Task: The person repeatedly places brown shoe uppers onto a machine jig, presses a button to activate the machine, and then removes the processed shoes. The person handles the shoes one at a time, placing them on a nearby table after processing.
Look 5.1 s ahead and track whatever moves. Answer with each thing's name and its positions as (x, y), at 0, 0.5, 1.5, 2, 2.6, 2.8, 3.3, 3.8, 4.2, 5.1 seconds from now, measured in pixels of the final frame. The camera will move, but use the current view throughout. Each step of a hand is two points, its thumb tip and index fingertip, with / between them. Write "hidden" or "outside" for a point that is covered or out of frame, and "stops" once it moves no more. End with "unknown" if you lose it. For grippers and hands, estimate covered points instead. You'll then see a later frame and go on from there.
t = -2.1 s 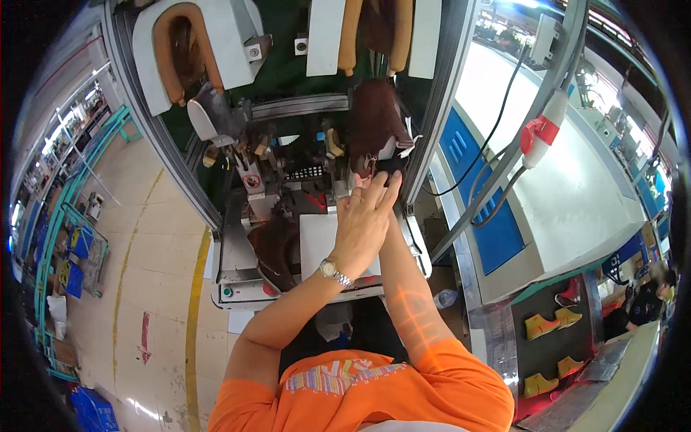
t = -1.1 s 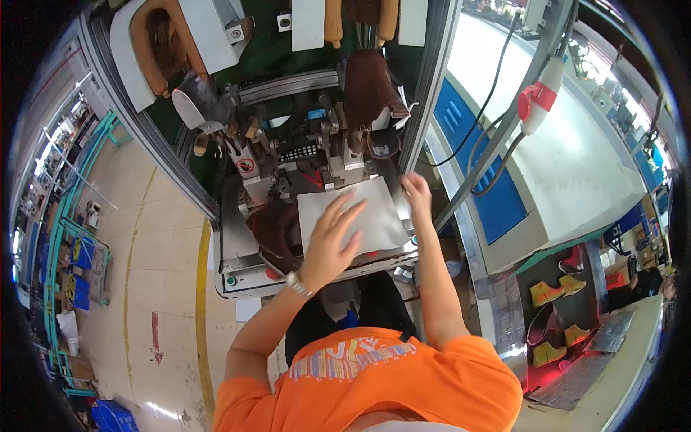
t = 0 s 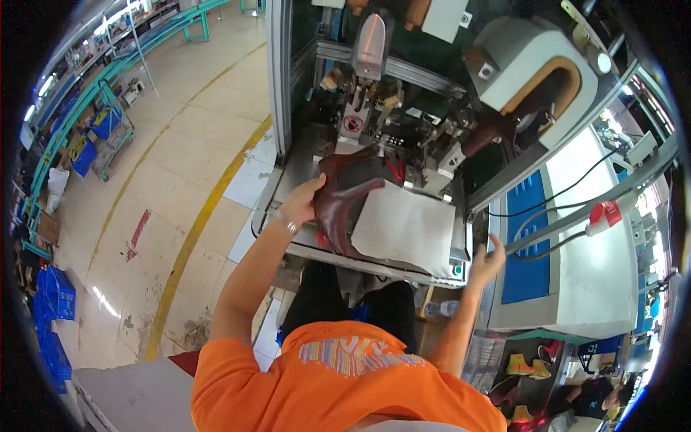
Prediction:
brown leather boot upper: (345, 194) (354, 192) (371, 63) (379, 37) (372, 47) (372, 47) (374, 46) (373, 43) (368, 53) (368, 53)
left hand: (324, 172)/(337, 176) (324, 147)/(335, 147) (353, 23)/(362, 22) (372, 73)/(374, 55) (352, 105)/(368, 84) (351, 105)/(366, 87) (351, 106)/(363, 88) (352, 104)/(363, 89) (263, 198)/(249, 176) (259, 205)/(249, 203)
right hand: (480, 246)/(489, 233) (400, 164)/(389, 157) (407, 39)/(408, 38) (397, 112)/(391, 112) (368, 115)/(360, 112) (365, 117)/(358, 112) (366, 120)/(363, 114) (368, 118)/(360, 113) (396, 184)/(397, 172) (458, 306)/(464, 301)

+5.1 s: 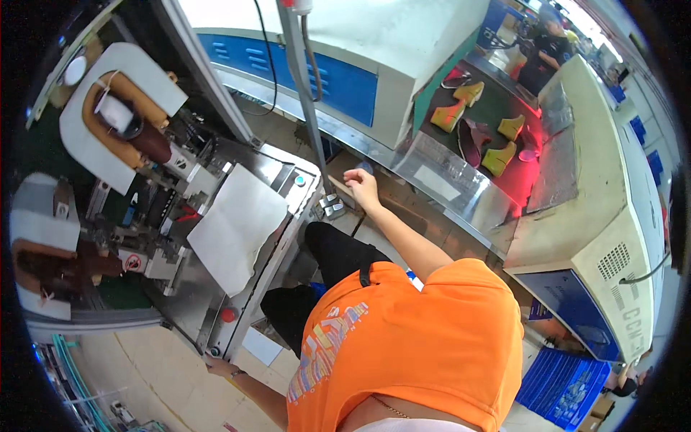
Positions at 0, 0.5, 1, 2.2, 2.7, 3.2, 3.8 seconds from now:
brown leather boot upper: (472, 140) (472, 140) (475, 132) (214, 266) stops
brown leather boot upper: hidden hidden hidden hidden (519, 171) (521, 163) (472, 144)
left hand: (204, 352)/(204, 357) (208, 364)/(218, 366) (205, 369)/(208, 363) (216, 365)/(213, 366) (207, 368)/(218, 352) (202, 345)/(213, 335) (227, 347)/(236, 335)
right hand: (349, 183)/(345, 175) (464, 170)/(468, 163) (481, 138)/(485, 131) (309, 212)/(301, 207) (487, 192)/(489, 189) (515, 175)/(516, 180) (495, 175)/(489, 148)

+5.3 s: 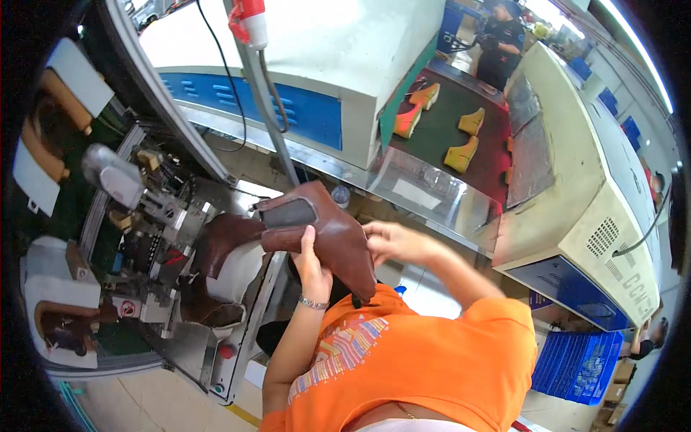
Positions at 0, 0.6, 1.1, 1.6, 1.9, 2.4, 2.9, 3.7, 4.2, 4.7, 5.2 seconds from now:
brown leather boot upper: (324, 232) (466, 106) (441, 96) stops
brown leather boot upper: (225, 240) (225, 240) (225, 240) (222, 240) (211, 234) (128, 183) (125, 186) (113, 188) (114, 181) (120, 180) (112, 186)
left hand: (312, 229)/(306, 221) (296, 270)/(298, 259) (256, 308)/(254, 294) (260, 337)/(254, 320) (191, 327)/(181, 310) (105, 216)/(109, 210) (101, 208)/(102, 199) (181, 208)/(145, 190) (188, 222)/(156, 195) (193, 231)/(162, 201) (162, 308)/(137, 295)
right hand: (366, 240)/(358, 230) (470, 92)/(481, 103) (320, 185)/(315, 183) (205, 219)/(212, 220) (212, 183)/(200, 188) (149, 126)/(141, 128) (131, 140)/(124, 143) (173, 188)/(162, 199) (166, 193)/(159, 200) (167, 198)/(162, 203) (264, 195)/(266, 176)

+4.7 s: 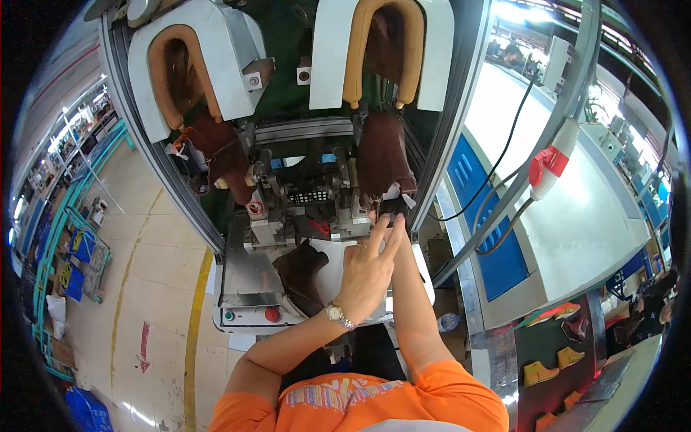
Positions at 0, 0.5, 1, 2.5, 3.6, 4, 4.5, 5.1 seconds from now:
brown leather boot upper: (218, 153) (218, 153) (218, 153) (395, 332) (541, 336) stops
left hand: (389, 258)/(400, 221) (315, 270)/(313, 243) (258, 304)/(255, 290) (395, 322)/(403, 313) (415, 309)/(415, 304) (544, 292)/(574, 267) stops
right hand: (381, 201)/(373, 197) (422, 270)/(437, 260) (421, 284)/(436, 265) (414, 366)/(444, 324) (483, 351)/(487, 350) (520, 344)/(522, 352) (539, 324)/(532, 348) (551, 327)/(553, 342)

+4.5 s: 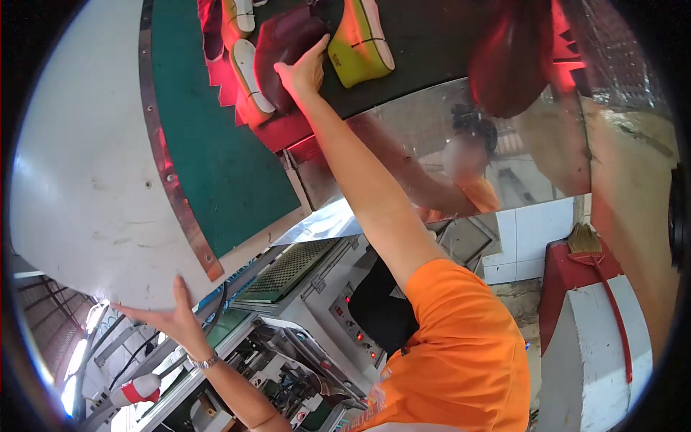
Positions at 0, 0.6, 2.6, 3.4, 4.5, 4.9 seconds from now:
brown leather boot upper: (286, 52) (277, 65) hidden hidden hidden hidden
brown leather boot upper: (332, 379) (332, 379) (332, 379) (333, 369) outside outside
brown leather boot upper: (511, 59) (511, 59) (519, 28) (305, 420) outside outside
left hand: (172, 278)/(116, 301) (176, 285)/(118, 308) (336, 407)/(323, 390) (326, 387)/(328, 384) outside outside
right hand: (274, 67)/(330, 40) (256, 54)/(295, 12) outside (269, 405)/(264, 403) outside outside

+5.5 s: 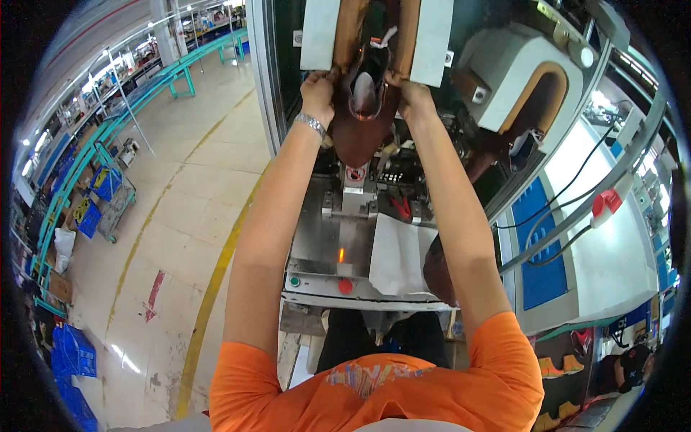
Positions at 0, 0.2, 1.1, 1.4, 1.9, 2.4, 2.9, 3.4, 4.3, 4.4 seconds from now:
brown leather boot upper: (362, 113) (353, 116) (357, 101) (357, 98) (356, 95) (359, 96) (357, 113) stops
brown leather boot upper: (505, 149) (505, 149) (505, 149) (505, 149) (505, 149) (505, 149) (505, 149) (504, 163) (502, 308) (489, 343)
left hand: (329, 74)/(328, 69) (323, 74)/(321, 69) (350, 159)/(363, 134) (352, 164)/(367, 138) (351, 168)/(368, 137) (353, 172)/(368, 141) (283, 276)/(263, 261) (294, 273)/(277, 250) (501, 307)/(503, 292) (487, 322)/(490, 329)
right hand: (383, 75)/(389, 66) (379, 75)/(384, 68) (370, 156)/(360, 152) (366, 157)/(357, 151) (371, 154)/(361, 147) (368, 158)/(358, 152) (480, 239)/(479, 231) (538, 194)/(544, 175) (511, 360)/(515, 337) (501, 367)/(509, 349)

